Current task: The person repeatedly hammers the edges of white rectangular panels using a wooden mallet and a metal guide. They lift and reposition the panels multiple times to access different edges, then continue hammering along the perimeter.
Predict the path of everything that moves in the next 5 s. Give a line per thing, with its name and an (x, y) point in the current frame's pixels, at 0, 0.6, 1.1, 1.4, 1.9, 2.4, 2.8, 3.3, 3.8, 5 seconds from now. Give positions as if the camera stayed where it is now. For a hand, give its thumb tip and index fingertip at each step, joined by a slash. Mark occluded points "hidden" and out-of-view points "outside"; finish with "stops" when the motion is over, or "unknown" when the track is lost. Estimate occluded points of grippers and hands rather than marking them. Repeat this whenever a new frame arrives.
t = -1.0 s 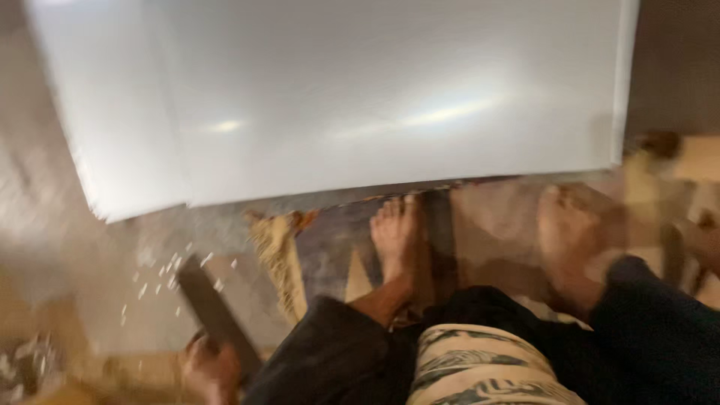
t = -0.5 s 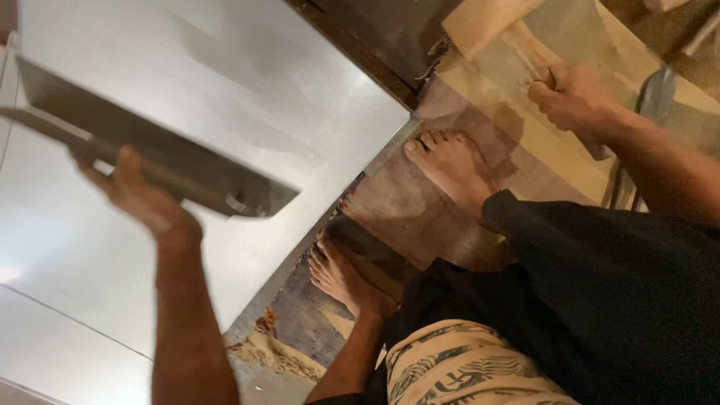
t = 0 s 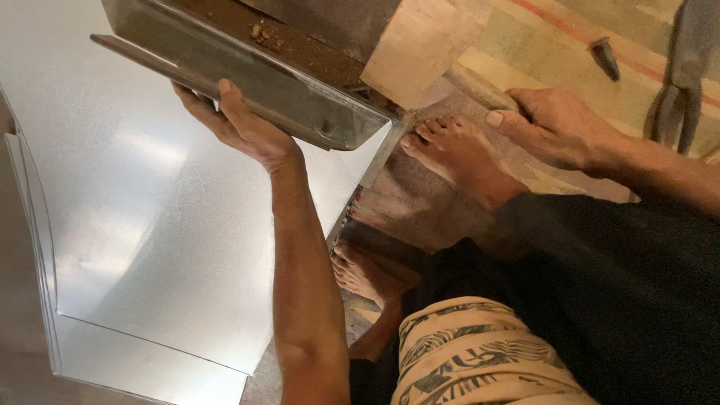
dark metal angle guide: (242, 81) (244, 85) (246, 83) (248, 80) (253, 79) (248, 71) (251, 74) (230, 74) (229, 70) (183, 52)
wooden mallet: (450, 68) (411, 76) (418, 83) (367, 57) (282, 27) outside (231, 33) (337, 81) (383, 107) (332, 5)
left hand: (226, 92)/(177, 79) (218, 97)/(177, 78) (221, 97)/(179, 77) (221, 92)/(178, 74) (218, 87)/(181, 71) (212, 83)/(181, 66) (207, 89)/(186, 70) (204, 91)/(176, 67) (205, 90)/(178, 68) (277, 110)/(192, 90)
right hand: (495, 117)/(510, 125) (470, 131)/(488, 111) (485, 122)/(507, 109) (435, 95)/(459, 86) (353, 64)/(387, 55) (262, 19)/outside (318, 66)/(356, 44) (399, 100)/(425, 77) (391, 162)/(408, 140) (368, 98)/(398, 79)

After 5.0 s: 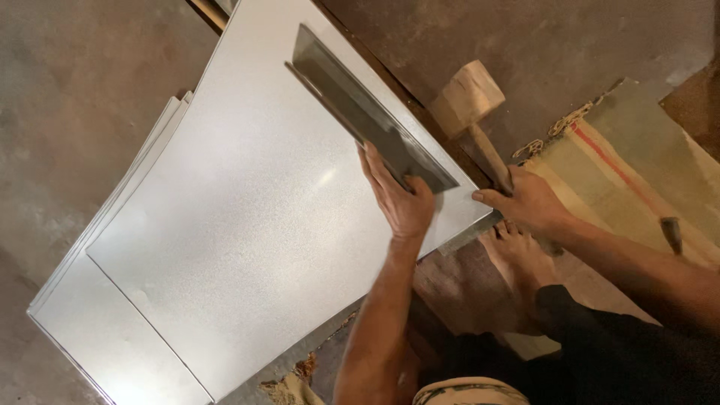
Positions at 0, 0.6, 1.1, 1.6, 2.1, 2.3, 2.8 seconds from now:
dark metal angle guide: (369, 115) (320, 39) (322, 43) (318, 41) (318, 37) (318, 41) (316, 34)
wooden mallet: (476, 126) (468, 131) (412, 12) outside outside outside outside
left hand: (404, 176)/(364, 140) (369, 99)/(313, 67) (368, 103)/(314, 73) (366, 98)/(313, 67) stops
right hand: (476, 195)/(500, 192) (481, 195)/(499, 184) (441, 78)/(457, 93) (400, 31)/(418, 46) outside/(376, 11) outside outside

